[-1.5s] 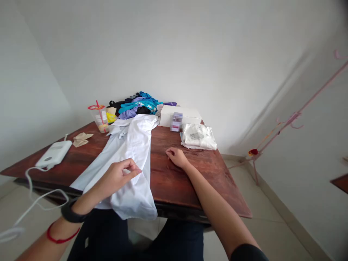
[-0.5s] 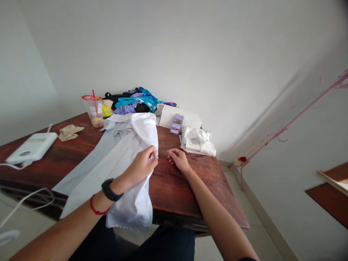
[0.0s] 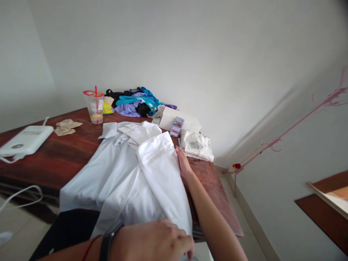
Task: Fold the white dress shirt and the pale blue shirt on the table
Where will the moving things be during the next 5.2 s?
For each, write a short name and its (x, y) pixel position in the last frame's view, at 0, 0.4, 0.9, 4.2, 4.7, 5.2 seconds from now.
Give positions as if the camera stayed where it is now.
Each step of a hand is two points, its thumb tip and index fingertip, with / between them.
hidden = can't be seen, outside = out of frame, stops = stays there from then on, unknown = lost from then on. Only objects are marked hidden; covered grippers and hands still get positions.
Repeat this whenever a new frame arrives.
white dress shirt: (150, 185) (150, 190) (152, 189) (160, 187) (167, 186) (158, 201)
left hand: outside (138, 167)/(135, 158) (157, 155)/(157, 144) (148, 131)/(140, 123) (137, 120)/(140, 110) unknown
right hand: (176, 149)/(173, 147) (175, 151)/(172, 152) (169, 155)/(167, 149) unknown

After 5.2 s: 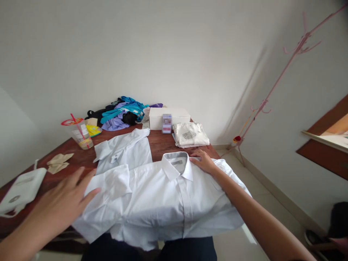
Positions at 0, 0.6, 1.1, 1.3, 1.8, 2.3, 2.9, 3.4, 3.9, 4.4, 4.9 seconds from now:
white dress shirt: (169, 199) (170, 200) (165, 191) (161, 182) (160, 190) stops
right hand: (190, 159)/(190, 157) (190, 160)/(190, 157) (186, 153)/(190, 156) (179, 142)/(184, 145) (173, 151)/(176, 152) (175, 150)/(175, 150) (173, 150)/(173, 152) (173, 151)/(173, 154) stops

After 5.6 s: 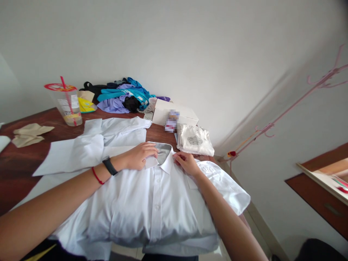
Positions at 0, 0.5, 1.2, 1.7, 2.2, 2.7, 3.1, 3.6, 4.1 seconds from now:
left hand: (142, 159)/(157, 159) (141, 158)/(159, 154) (147, 156)/(161, 154) (147, 151)/(158, 150) (147, 151)/(155, 149) (144, 150)/(154, 151) (142, 151)/(153, 152) (143, 163)/(159, 155) (145, 164)/(158, 158)

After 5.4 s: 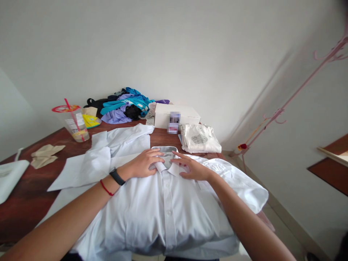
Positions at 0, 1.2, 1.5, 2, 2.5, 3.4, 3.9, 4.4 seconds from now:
left hand: (154, 168)/(164, 163) (153, 168)/(166, 163) (165, 175)/(171, 161) (166, 175)/(173, 163) (164, 171)/(170, 169) (167, 171)/(168, 173) (168, 175)/(168, 172) (162, 165)/(164, 166)
right hand: (182, 174)/(170, 161) (176, 158)/(177, 153) (181, 153)/(179, 152) (178, 163)/(176, 155) (181, 173)/(168, 161) (180, 167)/(167, 162) (178, 167)/(166, 164) (178, 167)/(167, 165)

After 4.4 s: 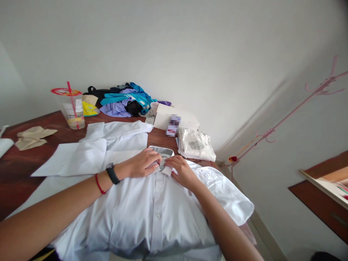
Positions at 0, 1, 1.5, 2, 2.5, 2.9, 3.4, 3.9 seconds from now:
left hand: (158, 165)/(159, 167) (144, 160)/(157, 161) (147, 156)/(157, 157) (147, 154)/(157, 156) (144, 155)/(157, 157) (145, 157)/(158, 158) stops
right hand: (173, 170)/(163, 166) (173, 170)/(165, 165) (181, 172)/(165, 161) (174, 168)/(166, 161) (180, 160)/(175, 158) (178, 162)/(173, 160) (177, 163)/(172, 162) (188, 154)/(183, 152)

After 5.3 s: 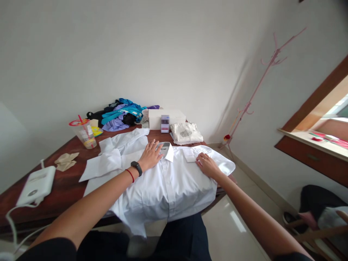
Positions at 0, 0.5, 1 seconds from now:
left hand: (163, 154)/(164, 145) (195, 181)/(197, 174) (198, 183)/(196, 174)
right hand: (197, 161)/(196, 162) (248, 129)/(245, 131) (301, 112)/(304, 116)

